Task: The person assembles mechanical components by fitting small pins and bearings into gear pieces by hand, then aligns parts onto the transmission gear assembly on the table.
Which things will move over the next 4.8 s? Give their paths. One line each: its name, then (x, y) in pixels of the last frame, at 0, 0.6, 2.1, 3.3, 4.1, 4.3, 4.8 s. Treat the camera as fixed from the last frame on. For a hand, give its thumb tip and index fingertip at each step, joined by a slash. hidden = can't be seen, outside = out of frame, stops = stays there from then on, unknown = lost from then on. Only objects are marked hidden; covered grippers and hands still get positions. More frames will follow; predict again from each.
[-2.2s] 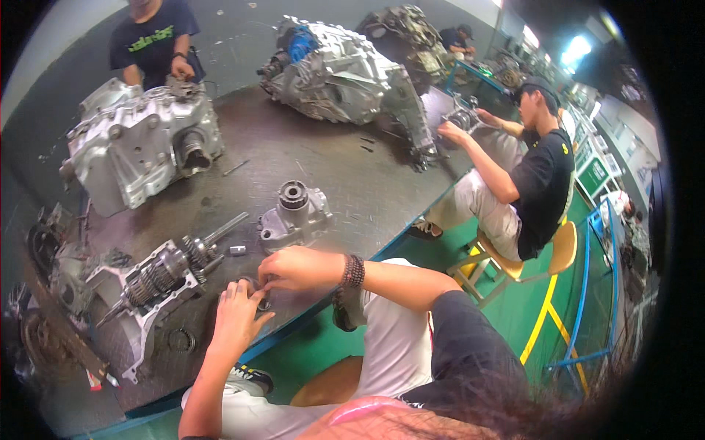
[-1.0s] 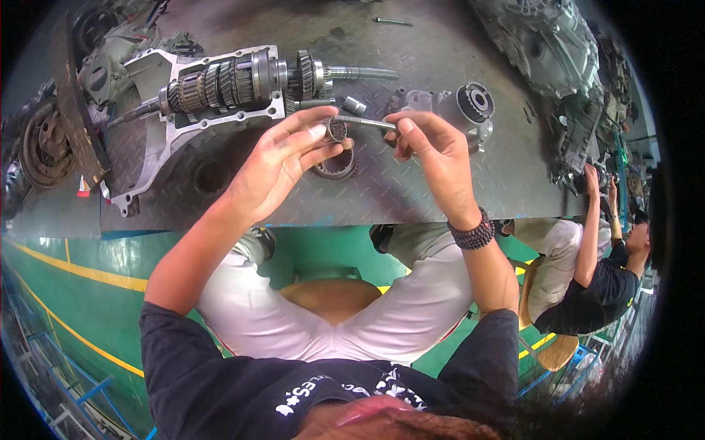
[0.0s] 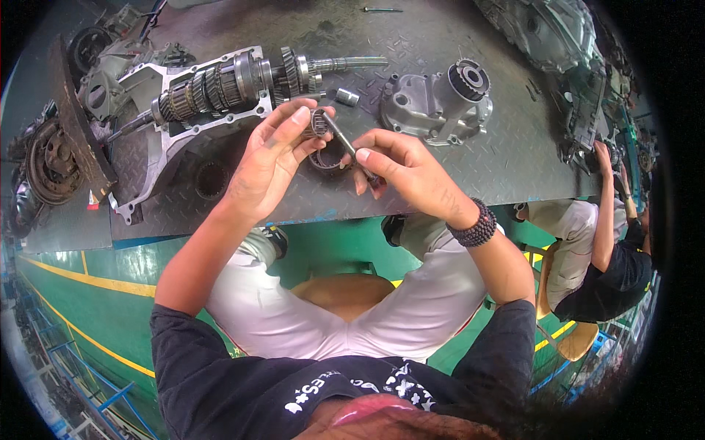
small needle roller bearing: (317, 123) (336, 128) (343, 145) (340, 138) stops
steel pin: (340, 135) (364, 116) hidden hidden hidden hidden (357, 138)
left hand: (293, 111)/(314, 98) (338, 146)/(340, 108) (356, 172)/(333, 147) (350, 156)/(345, 118) (342, 152)/(336, 113) (342, 150)/(340, 114) (343, 146)/(338, 114)
right hand: (361, 147)/(347, 159) (364, 131)/(355, 136) (350, 137)/(342, 167) (354, 133)/(347, 139) (353, 142)/(353, 158) (352, 143)/(351, 160) (352, 148)/(347, 160)

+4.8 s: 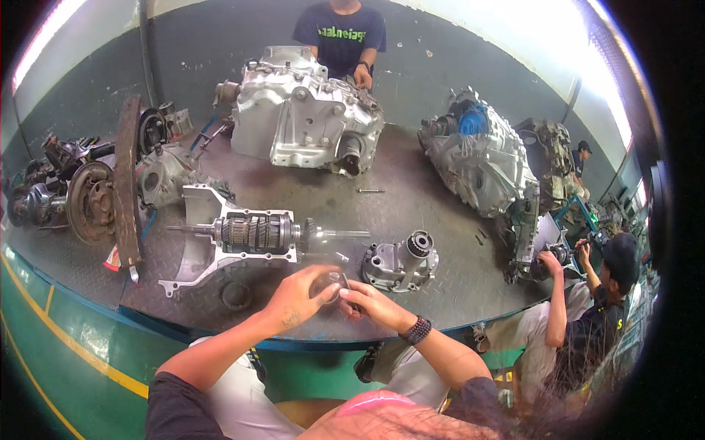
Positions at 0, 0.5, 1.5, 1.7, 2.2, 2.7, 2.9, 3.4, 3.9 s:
small needle roller bearing: (335, 280) (338, 289) (328, 280) (338, 287) (332, 281) (318, 276) (315, 279) stops
steel pin: (346, 284) (346, 296) (338, 284) (338, 285) (338, 287) hidden hidden hidden (326, 286)
left hand: (338, 287)/(336, 267) (338, 295)/(339, 273) (330, 280)/(330, 264) (337, 289)/(336, 269) (332, 285)/(333, 271) (317, 270)/(319, 257) (314, 270)/(317, 261) (313, 272)/(318, 268) (316, 274)/(320, 266)
right hand: (343, 290)/(338, 299) (343, 300)/(335, 294) (344, 287)/(335, 270) (347, 290)/(337, 272) (344, 293)/(332, 269) (332, 294)/(328, 258) (330, 294)/(324, 261) (328, 296)/(320, 267) (333, 295)/(327, 266)

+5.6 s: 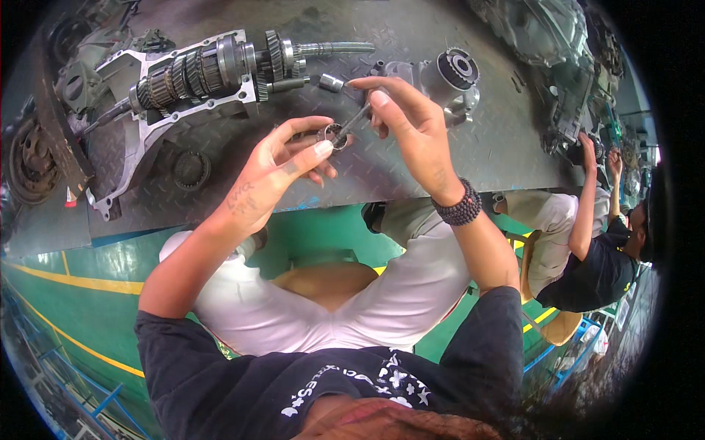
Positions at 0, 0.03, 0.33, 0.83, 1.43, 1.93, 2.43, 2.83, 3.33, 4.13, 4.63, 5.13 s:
small needle roller bearing: (334, 136) (334, 138) (331, 137) (312, 142) (311, 136) (311, 136) (310, 134) (305, 133) (307, 132) (327, 133) (312, 135) (293, 120)
steel pin: (355, 119) (355, 121) (355, 117) (338, 119) (338, 118) (337, 121) (334, 119) (334, 119) (334, 116) (340, 117) (332, 128) hidden
left hand: (326, 144)/(330, 124) (326, 144)/(330, 124) (318, 137)/(327, 124) (296, 133)/(312, 127) (291, 126)/(312, 121) (294, 127)/(313, 122) (294, 125)/(313, 120) (290, 123)/(307, 117) (293, 126)/(310, 118) (312, 129)/(324, 123) (314, 141)/(309, 123) (288, 115)/(299, 115)
right hand: (374, 98)/(356, 85) (374, 97)/(356, 84) (370, 92)/(350, 80) (356, 95)/(340, 88) (354, 95)/(333, 91) (351, 101)/(329, 91) (349, 102)/(329, 89) (347, 106)/(328, 88) (344, 105)/(331, 93) (353, 110)/(337, 93) (333, 140)/(327, 121) (312, 120)/(313, 103)

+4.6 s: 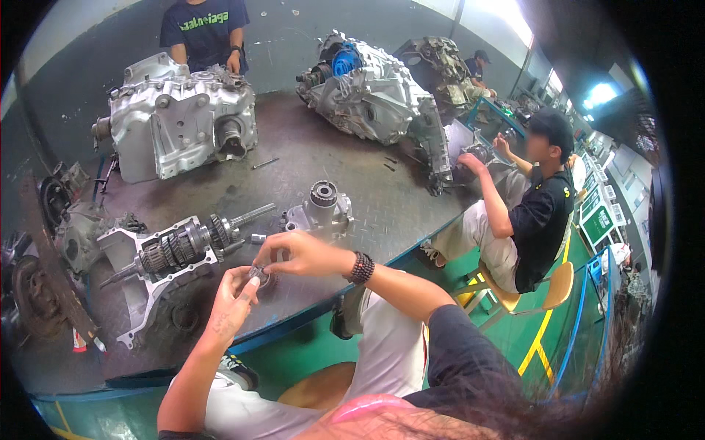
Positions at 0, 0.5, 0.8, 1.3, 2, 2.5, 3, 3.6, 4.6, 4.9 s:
small needle roller bearing: (257, 274) (242, 267) (242, 264) (246, 274) (260, 276) (261, 273) (263, 258) (275, 251) stops
left hand: (258, 276)/(253, 268) (238, 264)/(245, 264) (240, 254)/(247, 266) (248, 274)/(257, 279) (265, 276)/(268, 285) (261, 267)/(275, 289) (262, 263)/(257, 247) (261, 259)/(254, 237) stops
right hand: (269, 271)/(261, 261) (252, 262)/(249, 253) (255, 255)/(249, 246) (260, 268)/(246, 260) (262, 263)/(253, 260) (276, 272)/(257, 260) (272, 257)/(262, 249) (279, 257)/(278, 245) (278, 261)/(266, 248) (279, 259)/(267, 245)

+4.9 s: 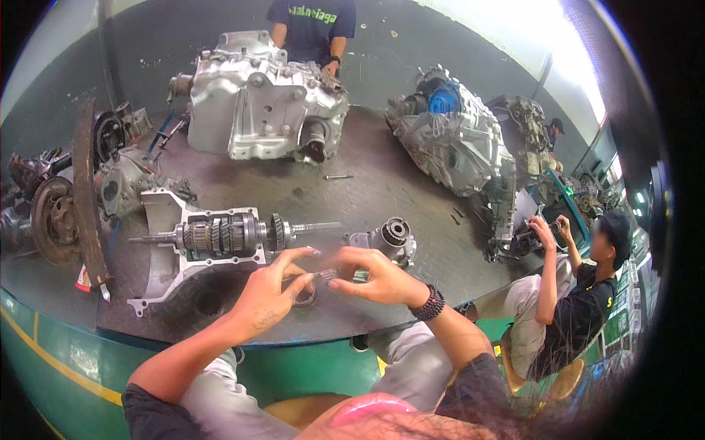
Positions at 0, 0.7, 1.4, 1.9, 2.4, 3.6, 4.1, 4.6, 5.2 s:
small needle roller bearing: (328, 275) (330, 279) (322, 278) (321, 284) (308, 298) (295, 280) (299, 241) stops
steel pin: hidden hidden hidden (302, 285) hidden hidden (293, 242) (298, 232) (309, 229)
left hand: (308, 275)/(309, 248) (313, 280)/(313, 252) (308, 279)/(310, 254) (307, 288)/(312, 262) (299, 298)/(311, 270) (291, 281)/(296, 261) (282, 234)/(293, 226) (284, 231)/(298, 241) (304, 237)/(307, 235)
right hand: (331, 284)/(321, 265) (332, 288)/(327, 270) (334, 282)/(321, 266) (330, 283)/(324, 273) (314, 289)/(315, 299) (307, 264)/(294, 260) (311, 221)/(301, 222) (311, 227)/(302, 219) (315, 213)/(302, 207)

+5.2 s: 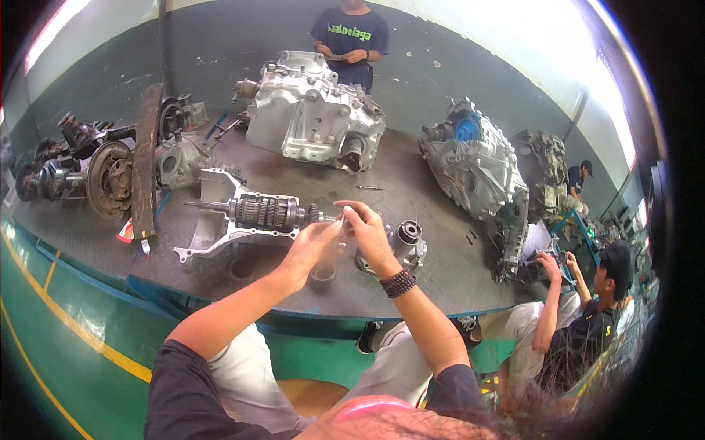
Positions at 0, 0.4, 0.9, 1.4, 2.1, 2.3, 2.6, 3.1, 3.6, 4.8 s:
small needle roller bearing: (335, 228) (336, 228) hidden hidden (326, 234) (328, 227) (321, 222) (322, 227) (331, 227) (314, 219)
steel pin: (342, 219) (339, 223) (336, 220) (312, 214) (329, 225) (334, 227) (329, 228) (332, 226) (334, 225) (318, 230)
left hand: (337, 221)/(339, 223) (326, 218)/(335, 214) (321, 211)/(328, 213) (324, 216)/(327, 219) (319, 219)/(326, 223) (319, 212)/(329, 217) (312, 211)/(322, 208) (315, 224)/(321, 213) (319, 223)/(323, 216) (309, 213)/(312, 207)
right hand: (348, 205)/(339, 201) (348, 213)/(339, 213) (348, 212)/(347, 232) (328, 227)/(326, 242) (336, 224)/(327, 244) (339, 222)/(331, 243) (336, 230)/(331, 251) (334, 226)/(327, 249) (347, 216)/(337, 241) (313, 243)/(301, 251)

